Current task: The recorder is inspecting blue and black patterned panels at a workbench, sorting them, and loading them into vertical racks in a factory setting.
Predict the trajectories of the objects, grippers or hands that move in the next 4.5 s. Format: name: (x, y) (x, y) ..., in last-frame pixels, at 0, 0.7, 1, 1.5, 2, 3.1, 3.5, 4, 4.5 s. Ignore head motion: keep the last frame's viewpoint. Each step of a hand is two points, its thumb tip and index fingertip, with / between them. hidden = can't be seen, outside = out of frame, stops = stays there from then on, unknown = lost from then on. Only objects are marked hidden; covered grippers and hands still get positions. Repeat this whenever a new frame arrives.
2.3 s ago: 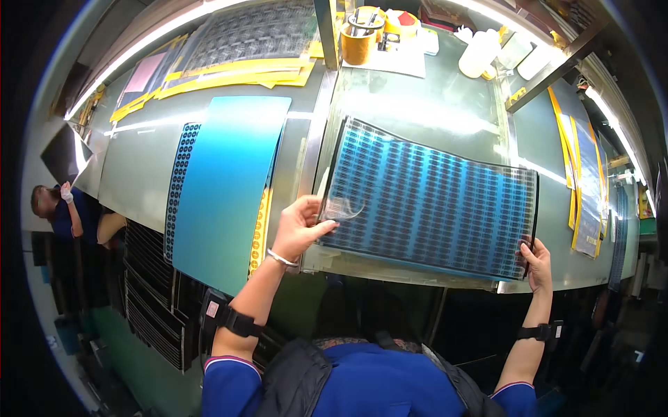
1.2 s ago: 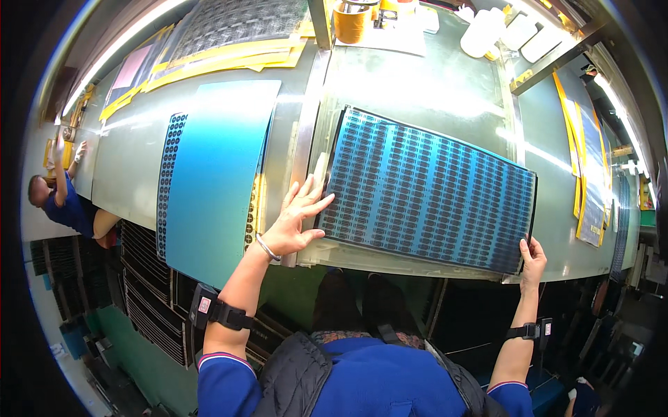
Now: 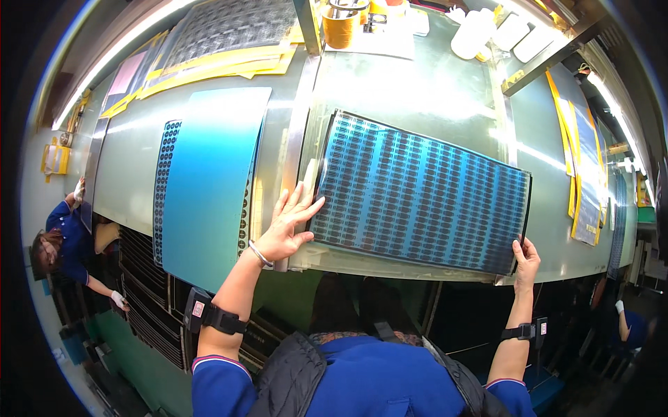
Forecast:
clear film with black oblong pattern: (423, 196) (427, 196) (424, 204) (418, 203) (430, 203) (428, 201) (443, 202) (435, 198) (437, 203)
long blue panel: (423, 196) (427, 196) (427, 204) (422, 203) (433, 203) (429, 201) (444, 202) (436, 198) (440, 204)
left hand: (310, 237)/(325, 199) (314, 236)/(327, 197) (300, 245)/(311, 201) unknown
right hand: (516, 242)/(519, 235) (519, 242)/(523, 234) (512, 201)/(522, 183) (513, 186)/(512, 173) (513, 187)/(512, 174) (497, 192)/(512, 174) (494, 271)/(519, 236) (498, 194)/(513, 175) (495, 269)/(519, 243)

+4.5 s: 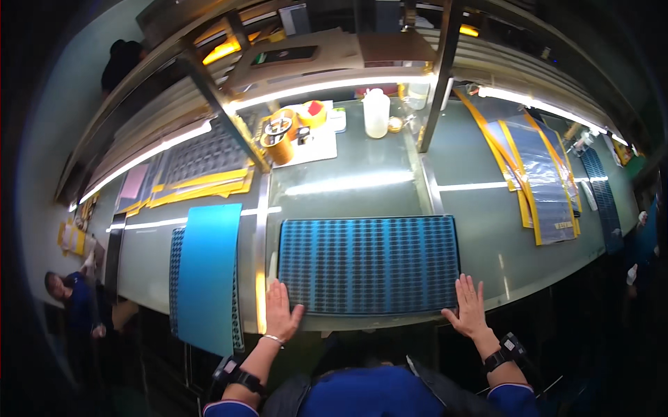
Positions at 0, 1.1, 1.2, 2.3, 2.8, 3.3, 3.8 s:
long blue panel: (208, 276) (204, 290) (201, 290) (214, 316) (227, 332) outside outside
clear film with black oblong pattern: hidden hidden hidden (216, 312) (210, 326) (245, 250) (259, 248)
left hand: (299, 304)/(276, 280) (224, 362)/(217, 349) (214, 363)/(208, 352) (248, 363)/(261, 355) (228, 348)/(227, 340) outside outside
right hand: (447, 305)/(465, 274) (387, 284)/(389, 262) (382, 292)/(381, 271) (266, 366)/(259, 346) (255, 353)/(260, 352) (297, 224)/(306, 211) (304, 225)/(305, 227)

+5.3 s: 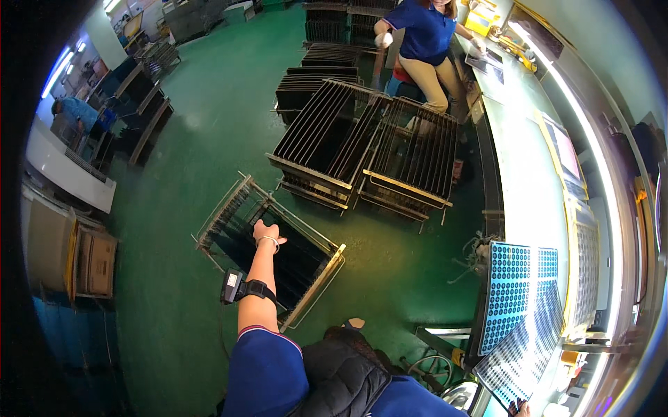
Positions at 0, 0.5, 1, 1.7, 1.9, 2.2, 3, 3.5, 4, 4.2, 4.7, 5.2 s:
long blue panel: (277, 240) (273, 228) (293, 231) hidden hidden hidden hidden hidden hidden hidden hidden hidden
long blue panel: (496, 413) (496, 413) (496, 413) (496, 413) (496, 413) (496, 413) outside stops
clear film with black oblong pattern: (524, 349) (521, 364) (518, 367) outside outside outside outside outside outside outside outside outside
left hand: (277, 223)/(260, 222) (259, 226)/(256, 226) (282, 217)/(274, 216) (502, 414)/(506, 414) (539, 391)/(541, 389) (510, 390)/(513, 386) (487, 383)/(502, 388) (485, 385)/(502, 387) (483, 378)/(500, 382) (483, 378)/(500, 382) (484, 379)/(500, 382) (485, 389)/(499, 382)
right hand: (525, 399)/(525, 397) (523, 409)/(521, 408) (515, 414)/(512, 413) unknown

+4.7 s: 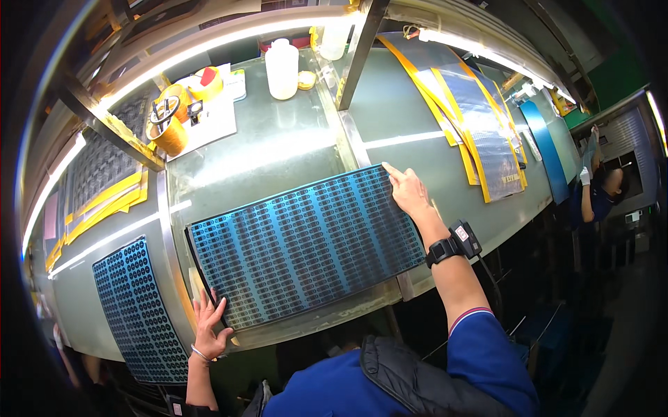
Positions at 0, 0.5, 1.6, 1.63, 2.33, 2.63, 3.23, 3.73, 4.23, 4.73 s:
long blue panel: (307, 248) (296, 249) (321, 246) (320, 246) (307, 248) (303, 259) (332, 320) hidden hidden hidden
clear film with black oblong pattern: (307, 248) (301, 248) (317, 246) (316, 247) (305, 247) (304, 253) (323, 293) hidden hidden hidden
left hand: (230, 334)/(226, 300) (240, 329)/(226, 304) (215, 242)/(197, 225) (215, 242)/(198, 225) (199, 248)/(176, 232) (256, 329)/(223, 307) (171, 302)/(165, 293) (172, 342)/(164, 335) (226, 346)/(200, 325) (315, 312)/(306, 280)
right hand: (393, 178)/(386, 164) (387, 182)/(391, 164) (413, 264)/(423, 219) (413, 264)/(423, 219) (387, 193)/(401, 167) (404, 282)/(416, 243) (435, 296)/(428, 295) (555, 31)/(544, 31) (414, 161)/(411, 135) (467, 405)/(470, 403)

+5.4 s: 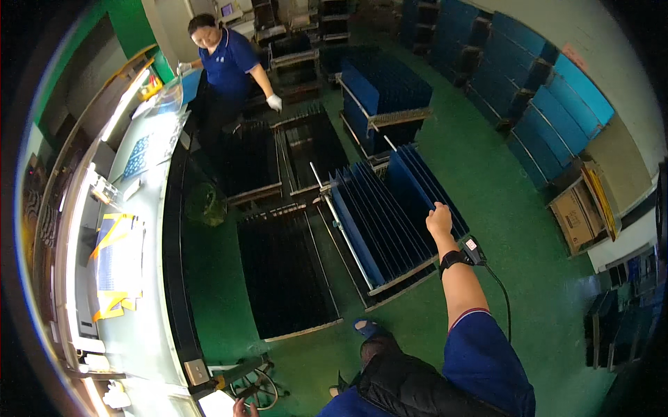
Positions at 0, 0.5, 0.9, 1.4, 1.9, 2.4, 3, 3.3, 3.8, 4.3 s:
wide blue panel: (417, 193) (419, 174) (292, 293) (158, 403) outside outside outside (107, 407) outside outside
left hand: (253, 404)/(242, 398) (276, 405)/(266, 402) outside outside outside outside outside outside outside outside
right hand: (433, 211)/(438, 204) (441, 197)/(443, 195) unknown

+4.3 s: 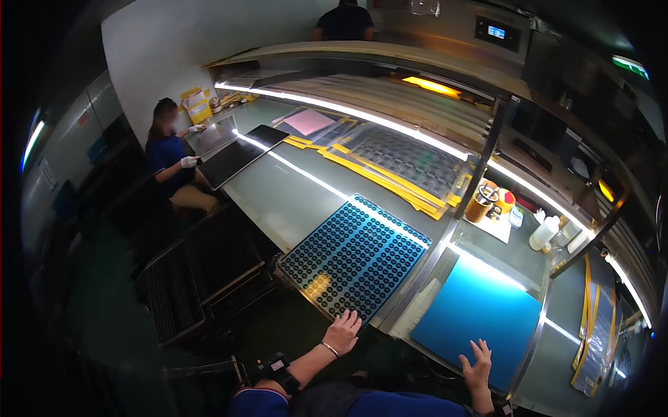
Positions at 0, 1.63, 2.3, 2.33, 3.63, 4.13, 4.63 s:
clear film with black circle pattern: (355, 261) (355, 261) (355, 261) (355, 261) (343, 235) (425, 295) (427, 344)
left hand: (355, 338)/(359, 319) (358, 340)/(363, 323) (355, 340)/(360, 323) (354, 341)/(360, 324) (368, 305)/(367, 289) (345, 292)/(370, 297) (363, 332)/(364, 329)

